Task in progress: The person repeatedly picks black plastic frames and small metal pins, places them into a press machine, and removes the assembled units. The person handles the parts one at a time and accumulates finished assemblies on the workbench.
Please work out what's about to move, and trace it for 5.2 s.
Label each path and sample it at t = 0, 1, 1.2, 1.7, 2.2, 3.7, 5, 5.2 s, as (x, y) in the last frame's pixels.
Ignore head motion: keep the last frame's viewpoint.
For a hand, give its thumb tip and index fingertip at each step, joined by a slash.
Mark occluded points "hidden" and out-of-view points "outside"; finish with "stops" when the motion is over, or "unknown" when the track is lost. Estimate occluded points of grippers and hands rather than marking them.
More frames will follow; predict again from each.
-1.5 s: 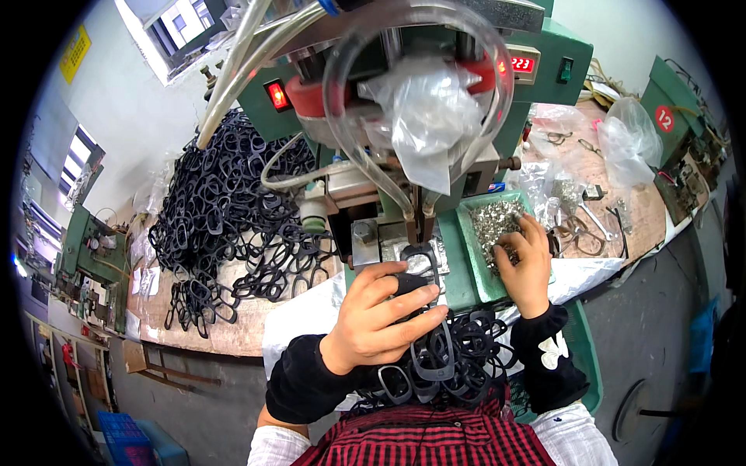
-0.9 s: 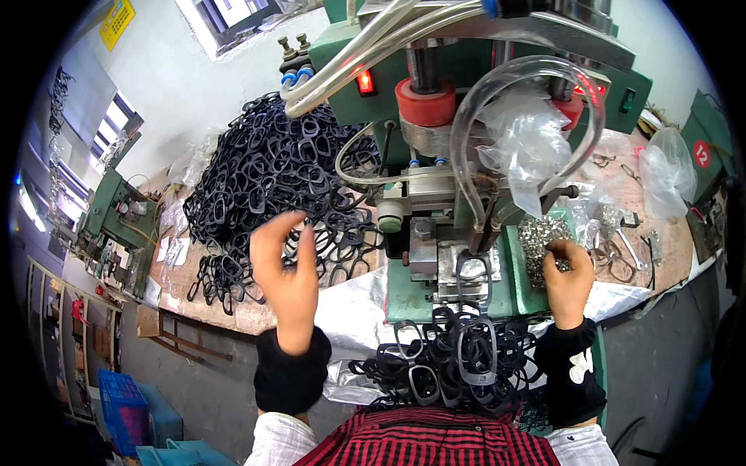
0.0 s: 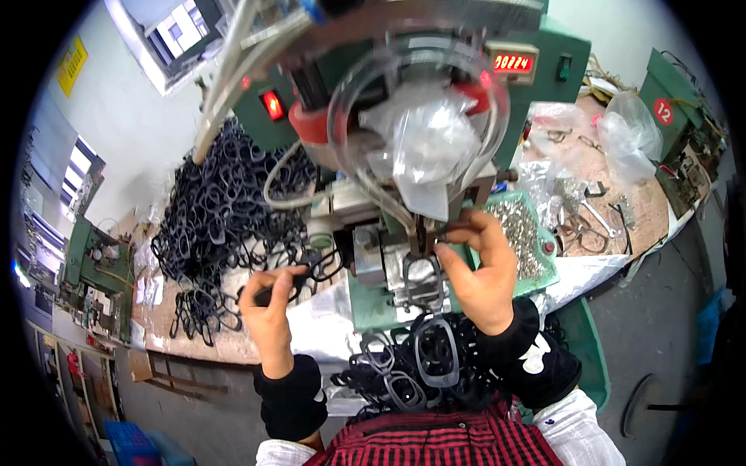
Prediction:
black plastic eyeglass frame: (298, 277) (425, 298) (431, 315) (431, 315) (431, 315) hidden hidden hidden
black plastic eyeglass frame: hidden hidden hidden hidden (280, 225) (431, 318) (431, 318) hidden
black plastic eyeglass frame: hidden hidden hidden hidden hidden hidden (272, 282) (323, 313)
left hand: (287, 274)/(284, 290) (457, 332)/(443, 340) (435, 387)/(411, 365) (268, 221)/(257, 225) (276, 225)/(279, 239) (250, 352)/(236, 337) (254, 313)/(241, 301) (339, 360)/(343, 358)
right hand: (441, 247)/(459, 216) (505, 242)/(510, 235) (514, 239)/(514, 233) (516, 244)/(517, 235) (460, 246)/(467, 220) (524, 244)/(524, 236) (430, 253)/(450, 208) (438, 266)/(452, 213)

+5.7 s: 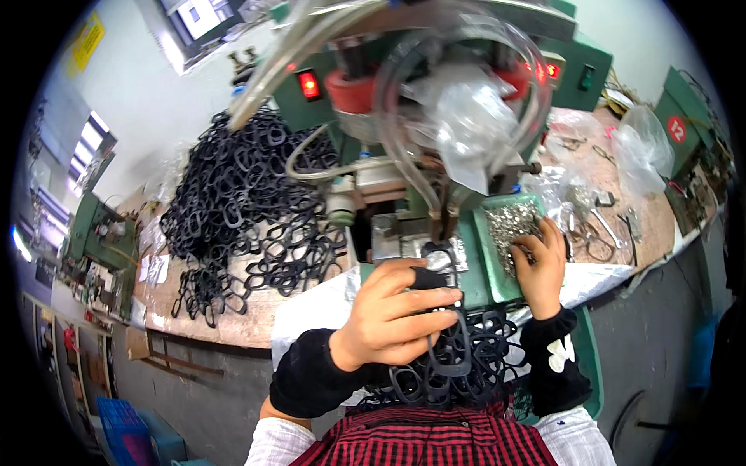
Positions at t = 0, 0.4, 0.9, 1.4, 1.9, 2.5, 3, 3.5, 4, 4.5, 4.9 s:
black plastic eyeglass frame: hidden hidden (287, 256) (296, 237) (373, 337) (445, 308) (444, 308) (444, 308) (444, 308) hidden hidden
black plastic eyeglass frame: hidden hidden hidden hidden hidden hidden hidden (279, 255) (290, 232) (314, 277) (305, 231)
left hand: (434, 323)/(451, 313) (256, 301)/(252, 288) (273, 263)/(275, 258) (297, 238)/(301, 235) (383, 341)/(393, 336) (446, 319)/(463, 308) (247, 264)/(240, 254) (275, 259)/(271, 259) (278, 234)/(278, 233) (314, 273)/(318, 254) (303, 247)/(305, 227)
right hand: (520, 249)/(523, 241) (545, 241)/(542, 237) (547, 260)/(549, 251) (456, 241)/(477, 203) (454, 263)/(465, 211) (503, 245)/(505, 237) (536, 232)/(537, 225) (543, 253)/(543, 244) (458, 243)/(476, 202) (471, 241)/(476, 233) (437, 246)/(460, 204)

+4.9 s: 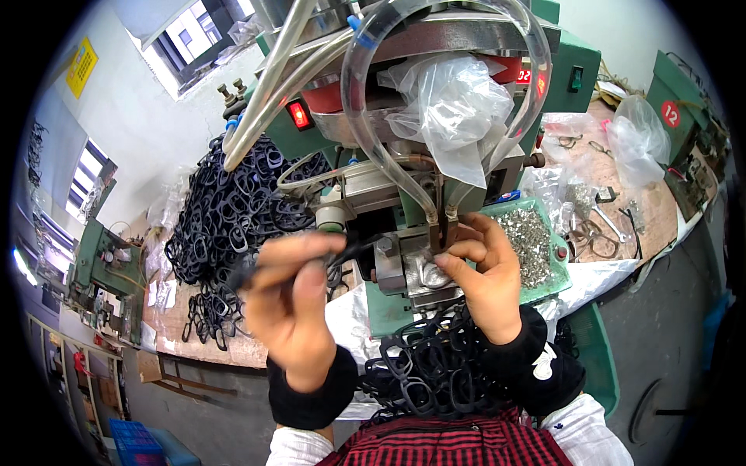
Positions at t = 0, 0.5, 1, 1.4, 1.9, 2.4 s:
black plastic eyeglass frame: (305, 259) (382, 314) (447, 320) stops
left hand: (305, 274)/(306, 254) (384, 319)/(390, 314) (440, 336)/(460, 325) (447, 337)/(463, 328) (253, 277)/(250, 270) (286, 271)/(281, 276)
right hand: (437, 260)/(458, 216) (492, 267)/(493, 228) (549, 229)/(550, 226) (540, 229)/(540, 224) (541, 239)/(539, 230) (465, 253)/(471, 226)

